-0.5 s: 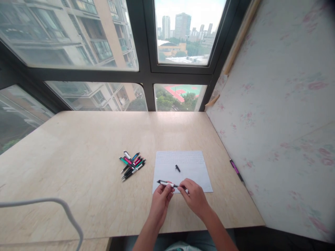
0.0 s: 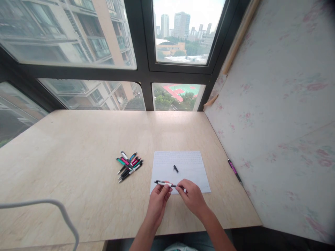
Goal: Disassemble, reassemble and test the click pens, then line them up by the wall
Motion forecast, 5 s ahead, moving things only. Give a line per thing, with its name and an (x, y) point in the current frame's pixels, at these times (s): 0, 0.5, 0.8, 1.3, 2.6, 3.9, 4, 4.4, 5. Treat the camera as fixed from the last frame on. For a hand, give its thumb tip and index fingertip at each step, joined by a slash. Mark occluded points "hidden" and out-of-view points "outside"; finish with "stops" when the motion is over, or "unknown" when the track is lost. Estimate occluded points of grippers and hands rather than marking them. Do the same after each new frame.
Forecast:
white click pen: (167, 184) (165, 184) (160, 182) (158, 180) (160, 181) (168, 184) stops
black pen grip sleeve: (176, 169) (176, 169) (176, 169) (180, 170) (175, 172) (177, 185) (177, 186) (176, 184) (178, 186)
left hand: (168, 185)/(168, 183) (168, 185)/(167, 183) (162, 183)/(161, 181) (159, 180)/(158, 179) (160, 183)/(159, 180) (169, 185)/(167, 182) stops
right hand: (177, 187)/(177, 191) (176, 187)/(177, 193) (179, 173)/(179, 169) (182, 173)/(181, 173) (175, 171)/(171, 170) (182, 181)/(181, 188) (182, 180)/(181, 182) (180, 184)/(180, 186) (182, 183)/(183, 196)

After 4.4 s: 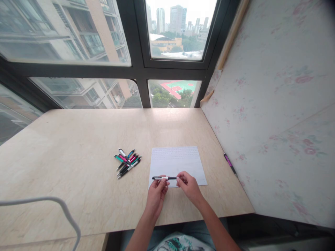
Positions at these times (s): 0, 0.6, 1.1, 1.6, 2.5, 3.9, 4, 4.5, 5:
white click pen: (165, 178) (167, 179) (172, 182) (182, 174) (191, 170) (188, 170) (188, 170) (187, 170) (192, 170)
black pen grip sleeve: (173, 178) (175, 180) (174, 190) (178, 182) (186, 176) (183, 177) (183, 177) (182, 178) (184, 177)
silver pen tip cone: hidden hidden (177, 197) (179, 191) (183, 181) (181, 180) (181, 180) (179, 182) (181, 179)
left hand: (166, 179)/(164, 177) (167, 180)/(166, 177) (173, 181)/(171, 184) (178, 187)/(178, 185) (153, 180)/(154, 178) (153, 181)/(155, 179) (153, 181)/(155, 179) (153, 181)/(155, 179) (156, 183)/(158, 174)
right hand: (177, 178)/(177, 180) (179, 177)/(180, 189) (173, 181)/(171, 177) (181, 172)/(180, 171) (190, 172)/(199, 160) (187, 171)/(196, 160) (187, 171)/(195, 160) (185, 172)/(194, 160) (184, 168)/(188, 175)

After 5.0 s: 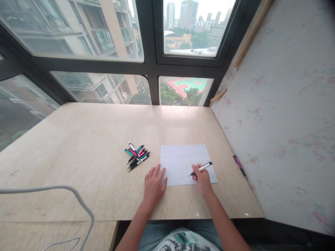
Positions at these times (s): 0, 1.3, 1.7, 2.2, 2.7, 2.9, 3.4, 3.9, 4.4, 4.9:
white click pen: (202, 168) (176, 164) (176, 164) (176, 164) (175, 164) (176, 164) (176, 164) (176, 164) (176, 164) (181, 160)
black pen grip sleeve: (194, 174) hidden hidden hidden hidden hidden hidden hidden hidden (174, 158)
silver pen tip cone: (190, 176) hidden hidden hidden hidden hidden hidden hidden hidden (170, 158)
left hand: (165, 178)/(166, 170) (170, 183)/(171, 175) stops
right hand: (193, 165)/(197, 172) (169, 159)/(169, 165) (169, 158)/(170, 165) (169, 158)/(170, 165) (169, 159)/(171, 166) (170, 158)/(171, 166) (171, 158)/(171, 165) (171, 158)/(171, 165) (171, 158)/(171, 166) (177, 154)/(173, 160)

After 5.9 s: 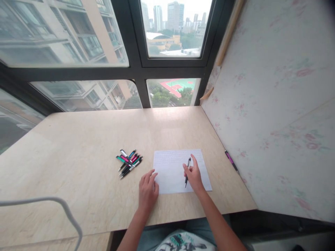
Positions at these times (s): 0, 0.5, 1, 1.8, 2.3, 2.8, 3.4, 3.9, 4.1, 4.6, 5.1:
white click pen: (187, 172) (184, 173) (177, 174) (180, 173) (223, 165) (226, 163) (231, 163) stops
black pen grip sleeve: (186, 181) (183, 182) (181, 181) (183, 183) hidden hidden hidden hidden hidden (234, 169) (234, 169)
silver pen tip cone: (185, 186) (183, 188) (184, 187) hidden hidden hidden hidden hidden hidden (237, 174) (237, 174)
left hand: (154, 183)/(158, 175) (179, 186)/(180, 183) (181, 184)/(182, 184) (179, 184)/(181, 180) (171, 192)/(174, 184) (172, 193)/(173, 184) (172, 192)/(173, 184) (172, 192)/(173, 184) (172, 192)/(173, 184) (155, 181)/(156, 176) (134, 168)/(131, 172)
right hand: (184, 165)/(191, 156) (182, 169)/(182, 166) (180, 175)/(179, 173) (181, 176)/(179, 175) (226, 168)/(224, 167) (228, 167)/(227, 165) (231, 165)/(231, 162) (232, 165)/(232, 163) (232, 165)/(232, 162) (206, 166)/(204, 167) (207, 166)/(205, 167)

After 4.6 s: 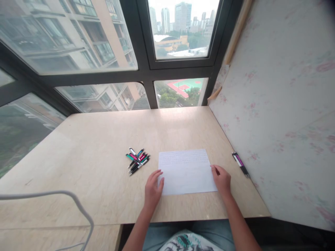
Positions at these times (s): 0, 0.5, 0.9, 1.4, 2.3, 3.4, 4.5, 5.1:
pink click pen: (134, 158) (134, 158) (134, 158) (134, 158) (169, 171) (172, 181) (174, 185) (170, 183)
silver pen tip cone: hidden hidden hidden hidden (182, 179) hidden hidden (190, 171)
black pen grip sleeve: hidden hidden hidden hidden (176, 176) (181, 181) (184, 185) (180, 183)
left hand: (162, 179)/(163, 174) (143, 165)/(140, 169) (145, 162)/(142, 166) (145, 164)/(141, 168) (181, 179)/(180, 176) (178, 181)/(178, 180) (180, 186)/(180, 184) (175, 184)/(176, 182)
right hand: (214, 167)/(212, 168) (214, 167)/(213, 168) (214, 168)/(212, 168) (214, 168)/(212, 168) (184, 175)/(183, 177) (186, 181)/(185, 185) (188, 183)/(187, 185) (192, 172)/(189, 171)

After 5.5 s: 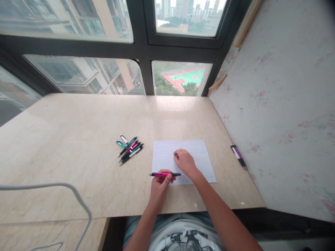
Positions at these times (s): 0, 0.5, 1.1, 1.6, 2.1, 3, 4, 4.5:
pink click pen: (165, 175) (165, 176) (167, 174) (166, 176) (166, 175) (166, 176) (168, 177) (171, 180)
black pen grip sleeve: (176, 174) (177, 176) (184, 177) (184, 161) (178, 153) stops
left hand: (171, 175)/(172, 174) (171, 175)/(172, 175) (171, 176)/(171, 174) (170, 176)/(170, 174) (170, 177)/(171, 175) (171, 177)/(170, 174) (172, 179)/(171, 176) (175, 181)/(176, 178)
right hand: (177, 156)/(174, 157) (181, 164)/(178, 169) (186, 178)/(183, 178) (186, 162)/(184, 161) (179, 157)/(177, 153) (192, 163)/(190, 159) (183, 173)/(183, 182) (186, 178)/(186, 186)

